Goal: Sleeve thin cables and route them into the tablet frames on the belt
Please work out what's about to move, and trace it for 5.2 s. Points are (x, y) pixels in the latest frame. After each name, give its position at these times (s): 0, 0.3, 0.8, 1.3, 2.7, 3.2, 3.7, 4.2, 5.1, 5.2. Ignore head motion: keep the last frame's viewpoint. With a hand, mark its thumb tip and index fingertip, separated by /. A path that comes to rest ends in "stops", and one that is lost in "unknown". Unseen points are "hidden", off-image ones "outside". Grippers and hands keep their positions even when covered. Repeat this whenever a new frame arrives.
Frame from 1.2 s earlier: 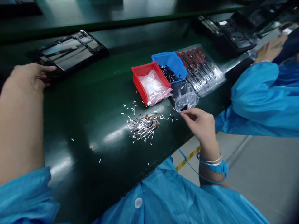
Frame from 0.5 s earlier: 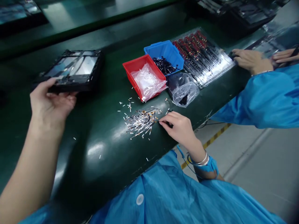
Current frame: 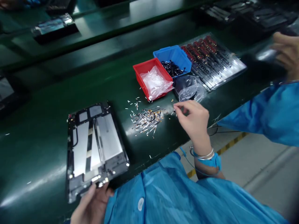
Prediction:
black open tablet frame: (95, 148) (109, 151) (112, 153) (109, 156) stops
thin black cable: hidden hidden hidden hidden (116, 106) (109, 110) (111, 108) (108, 112) (83, 152) (83, 157)
left hand: (93, 176)/(95, 169) (121, 204)/(135, 193) (83, 121)/(85, 115) (112, 116)/(115, 105) (110, 110)/(119, 110) (111, 113)/(117, 111) (108, 112)/(113, 112) (111, 113)/(111, 120) (67, 160)/(69, 148) (70, 173)/(71, 160)
right hand: (175, 108)/(171, 110) (181, 77)/(179, 79) (175, 73)/(173, 74) (118, 96)/(126, 98) (118, 99)/(115, 93) (108, 109)/(108, 110) (116, 98)/(115, 99) (111, 109)/(108, 112) (82, 153)/(86, 152) (82, 157)/(86, 155)

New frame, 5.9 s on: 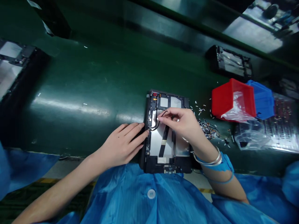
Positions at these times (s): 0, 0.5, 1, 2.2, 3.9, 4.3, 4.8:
thin black cable: (158, 123) (158, 122) (158, 121) (162, 113) hidden hidden hidden
pile of small cables and white strips: (208, 130) (208, 130) (208, 130) (208, 130) (208, 130) (210, 132) (214, 134)
left hand: (141, 143)/(149, 132) (142, 143)/(148, 133) (145, 144)/(149, 132) (157, 135)/(160, 122) unknown
right hand: (158, 119)/(159, 121) (156, 117)/(162, 120) (159, 118)/(162, 119) (185, 118)/(182, 115) (226, 140)/(217, 138) (206, 150)/(207, 141) (207, 151)/(211, 142)

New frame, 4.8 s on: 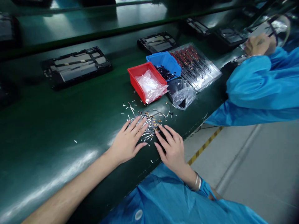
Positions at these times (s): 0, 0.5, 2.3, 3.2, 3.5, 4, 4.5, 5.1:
black open tablet frame: (77, 67) (77, 67) (61, 67) (107, 143) stops
thin black cable: hidden hidden hidden (109, 143) (108, 144) (107, 135) (102, 134) (96, 136)
left hand: (148, 143)/(149, 125) (149, 143)/(151, 126) (26, 51)/(31, 53) (117, 213)/(131, 201) (113, 159)/(118, 158) (112, 144)/(122, 145) (106, 134)/(110, 137) (101, 136)/(100, 146)
right hand: (157, 141)/(155, 131) (156, 144)/(155, 133) (167, 72)/(169, 70) (104, 137)/(117, 134) (106, 148)/(113, 146) (109, 136)/(104, 140) (107, 130)/(100, 131) (118, 113)/(109, 109)

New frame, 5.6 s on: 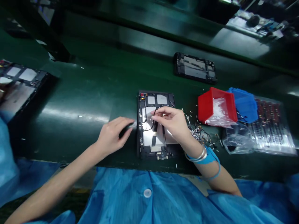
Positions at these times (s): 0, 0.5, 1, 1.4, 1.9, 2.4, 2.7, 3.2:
black open tablet frame: (157, 126) (157, 126) (157, 126) (157, 126) (157, 126) (157, 126) (158, 124) (133, 106)
thin black cable: (153, 121) (147, 118) (147, 117) (147, 116) (147, 115) (150, 110) hidden hidden
left hand: (131, 126)/(135, 123) (133, 134)/(140, 126) (135, 133)/(140, 126) (139, 139)/(144, 126) (144, 142)/(146, 126) (148, 131)/(152, 117) (134, 129)/(137, 112) (109, 119)/(102, 99)
right hand: (152, 117)/(152, 115) (145, 113)/(145, 110) (146, 112)/(150, 113) (146, 112)/(148, 112) (146, 112)/(148, 113) (166, 112)/(164, 107) (174, 126)/(177, 121) (170, 123)/(165, 113)

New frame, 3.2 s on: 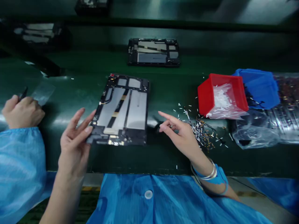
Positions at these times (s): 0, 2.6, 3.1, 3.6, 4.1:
black open tablet frame: (121, 110) (56, 31) stops
black open tablet frame: (153, 52) (166, 53) (150, 115) (150, 136) (150, 136)
thin black cable: hidden hidden hidden (292, 90) (193, 120)
left hand: (94, 128)/(85, 109) (155, 57)/(157, 64) (151, 136)/(153, 142) (180, 184)/(186, 181) (201, 124)/(191, 122)
right hand: (160, 124)/(155, 113) (280, 104)/(266, 98) (251, 101)/(242, 100) (287, 92)/(284, 92) (201, 120)/(192, 120)

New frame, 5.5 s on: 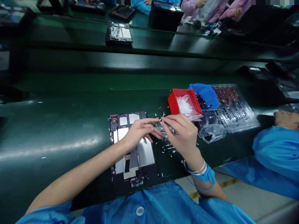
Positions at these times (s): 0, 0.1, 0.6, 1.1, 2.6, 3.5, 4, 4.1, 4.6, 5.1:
thin black cable: (160, 121) (160, 121) (163, 121) (132, 139) (119, 140) stops
left hand: (156, 128)/(161, 121) (156, 129)/(162, 122) (156, 127)/(157, 115) (96, 148)/(99, 135) (106, 162)/(111, 152) (104, 162)/(111, 152) (104, 162)/(111, 152) (103, 162)/(112, 152) (114, 165)/(117, 148) (116, 166)/(119, 149)
right hand: (166, 120)/(161, 120) (161, 123)/(157, 123) (168, 119)/(163, 115) (128, 136)/(127, 135) (119, 137)/(120, 137) (118, 136)/(119, 137) stops

